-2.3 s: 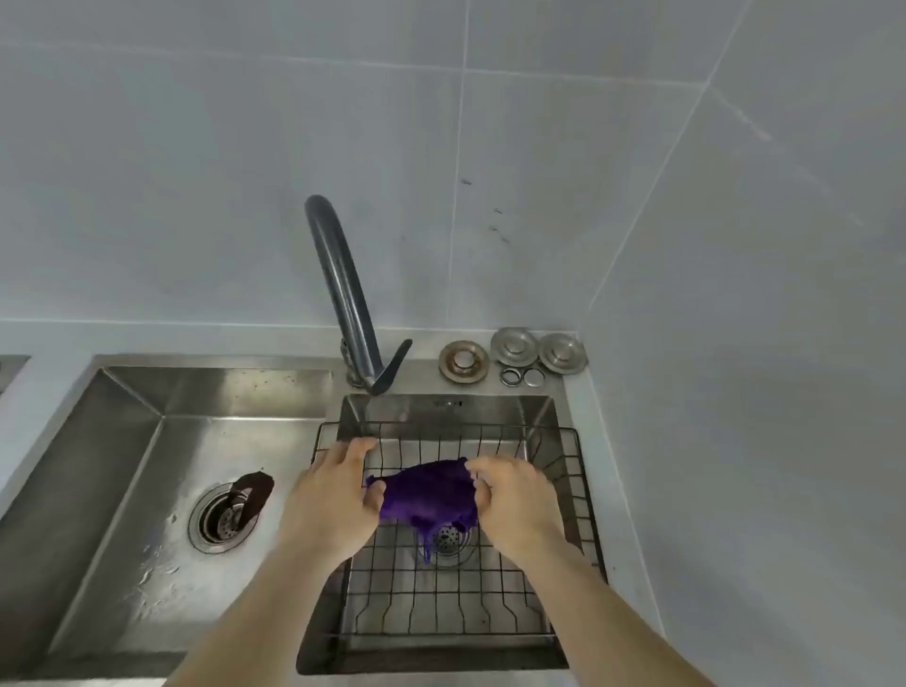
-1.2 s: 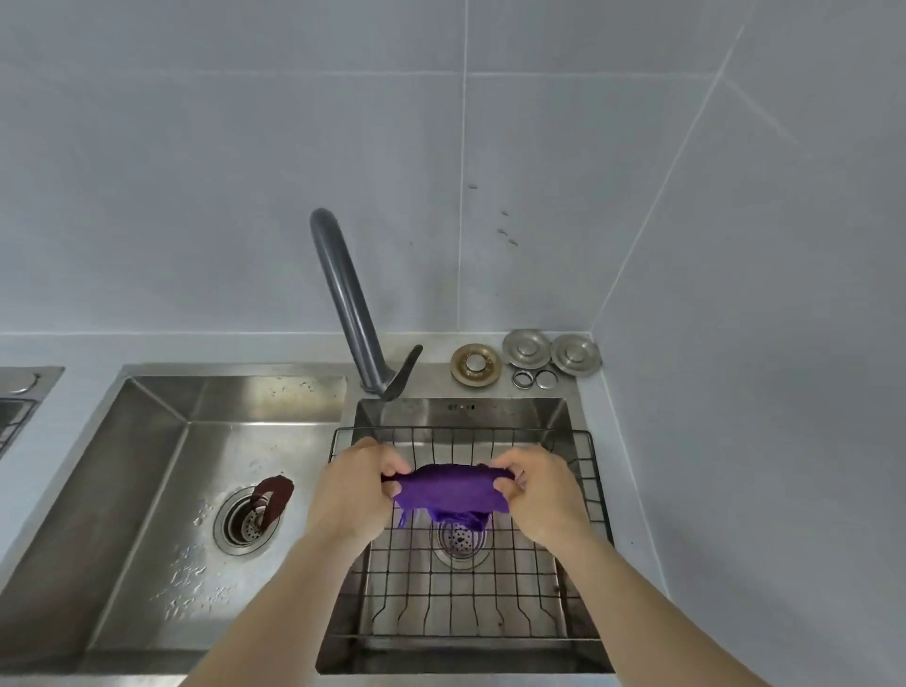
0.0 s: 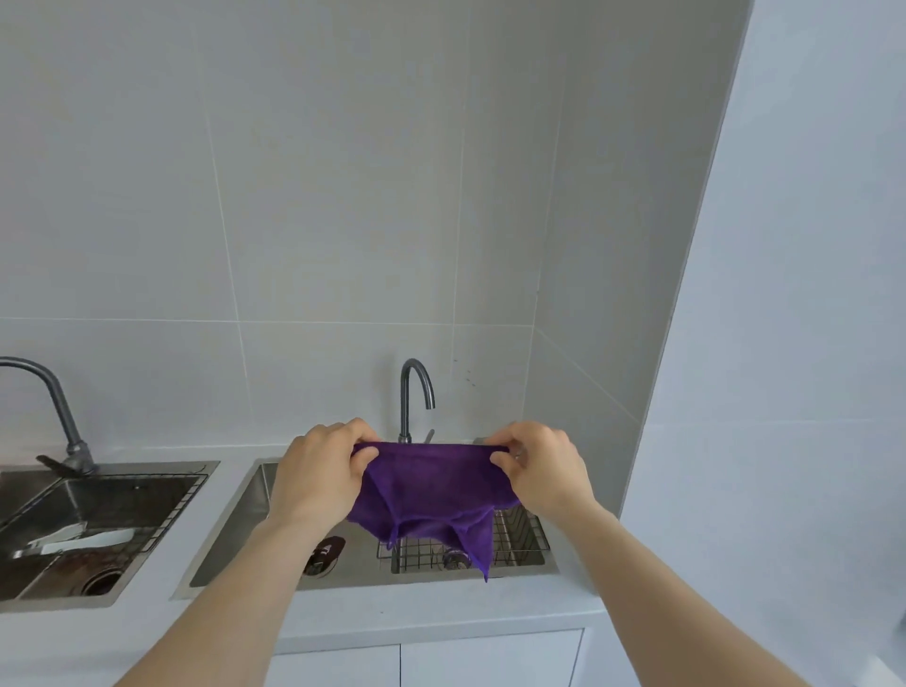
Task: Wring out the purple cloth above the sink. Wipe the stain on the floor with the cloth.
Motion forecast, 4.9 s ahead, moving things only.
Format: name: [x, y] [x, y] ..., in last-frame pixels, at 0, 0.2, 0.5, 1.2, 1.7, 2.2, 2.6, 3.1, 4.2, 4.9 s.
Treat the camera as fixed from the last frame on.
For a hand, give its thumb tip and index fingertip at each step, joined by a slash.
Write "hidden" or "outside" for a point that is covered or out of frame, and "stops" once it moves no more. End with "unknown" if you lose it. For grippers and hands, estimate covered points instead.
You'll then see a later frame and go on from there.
purple cloth: [433, 490] [470, 506] [555, 549] outside outside outside outside outside outside outside
left hand: [369, 441]/[374, 438] [400, 446]/[404, 442] [482, 488]/[483, 485] outside outside outside outside outside outside outside
right hand: [500, 454]/[488, 445] [532, 460]/[519, 450] [612, 497]/[598, 487] outside outside outside outside outside outside outside

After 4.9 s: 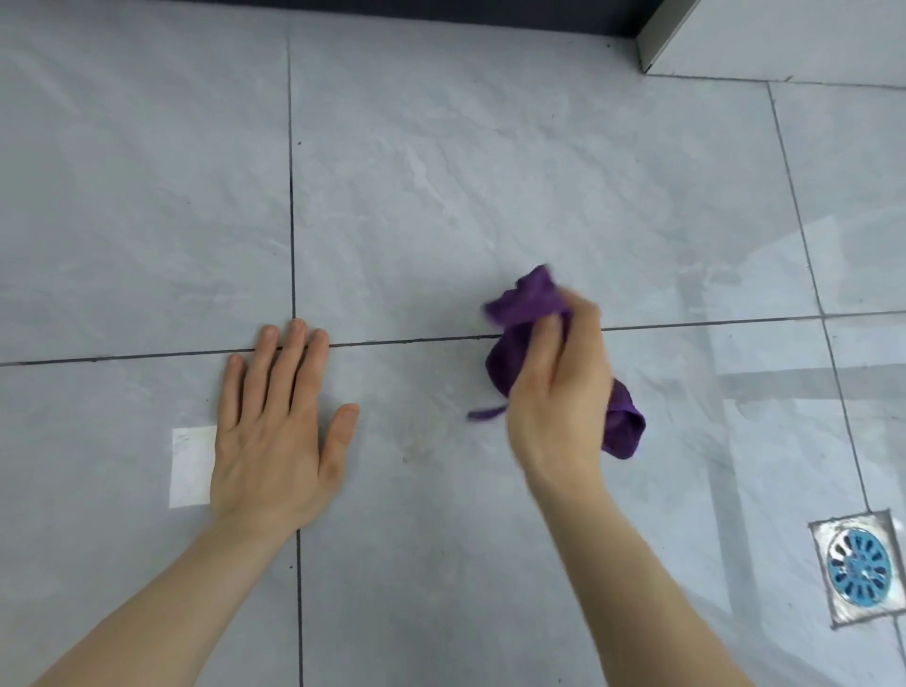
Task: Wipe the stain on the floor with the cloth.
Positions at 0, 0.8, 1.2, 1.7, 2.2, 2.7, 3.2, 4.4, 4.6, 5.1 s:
purple cloth: [531, 354] [452, 462] [574, 329] [489, 319] [440, 504] [436, 457] [408, 478] [432, 352] [423, 451] [416, 494]
left hand: [342, 405]/[310, 335] [343, 406]/[310, 335] [344, 406]/[307, 335] [348, 406]/[311, 336] [324, 449]/[285, 379] [346, 408]/[310, 342] [348, 399]/[314, 331] [339, 403]/[308, 336] stops
right hand: [550, 320]/[533, 300] [385, 496]/[394, 433] [552, 301]/[561, 269] [424, 313]/[449, 268] [365, 537]/[375, 470] [455, 445]/[438, 441] [497, 402]/[498, 399] [408, 342]/[418, 294] [392, 454]/[390, 396] [435, 477]/[496, 389]

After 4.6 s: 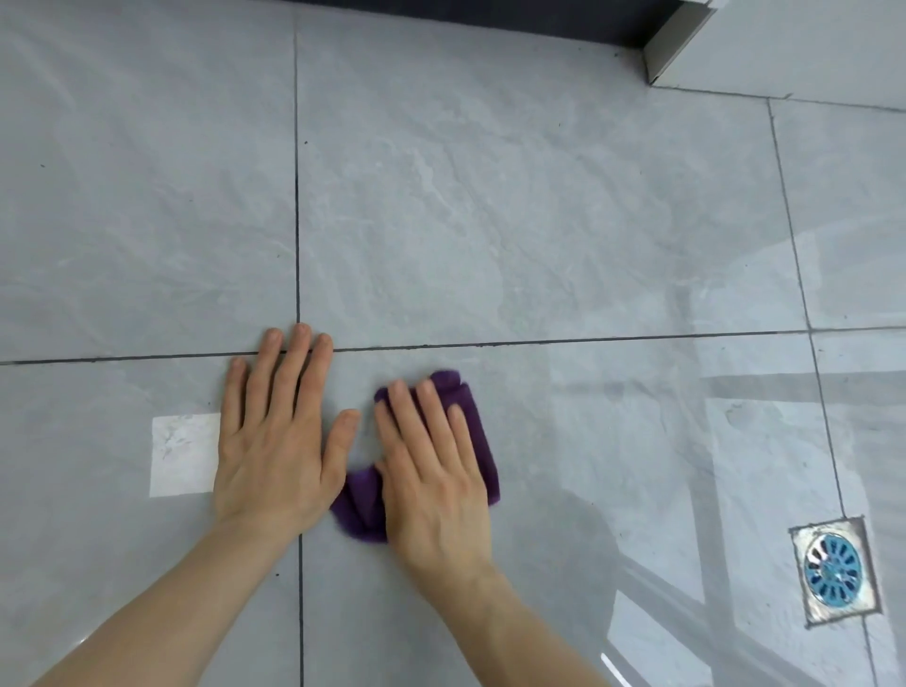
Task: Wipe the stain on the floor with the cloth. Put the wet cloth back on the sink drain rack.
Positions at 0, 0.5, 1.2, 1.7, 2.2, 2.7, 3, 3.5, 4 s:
purple cloth: [425, 456] [420, 501] [427, 530] [477, 633] [587, 462] hidden hidden hidden hidden
left hand: [340, 408]/[310, 340] [343, 406]/[316, 338] [375, 553]/[415, 489] [447, 657]/[431, 626] [503, 486]/[506, 412] unknown
right hand: [394, 459]/[393, 402] [439, 484]/[500, 398] [468, 560]/[433, 503] [505, 644]/[493, 591] [607, 500]/[641, 456] unknown

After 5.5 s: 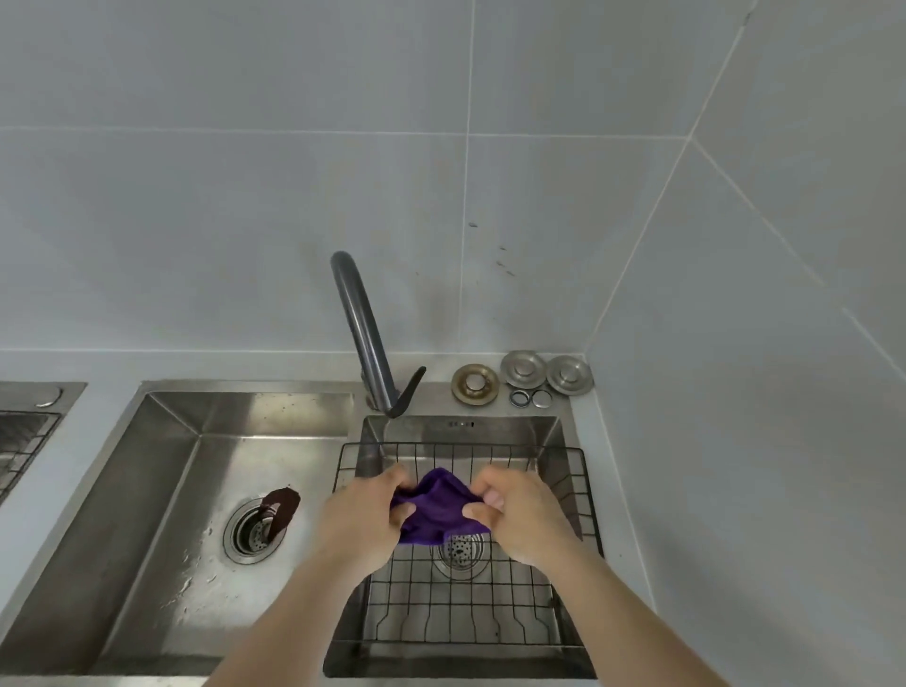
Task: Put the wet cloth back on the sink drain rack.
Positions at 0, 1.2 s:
left hand: [410, 502]/[416, 487] [418, 540]/[423, 483]
right hand: [466, 506]/[467, 503] [449, 534]/[453, 479]

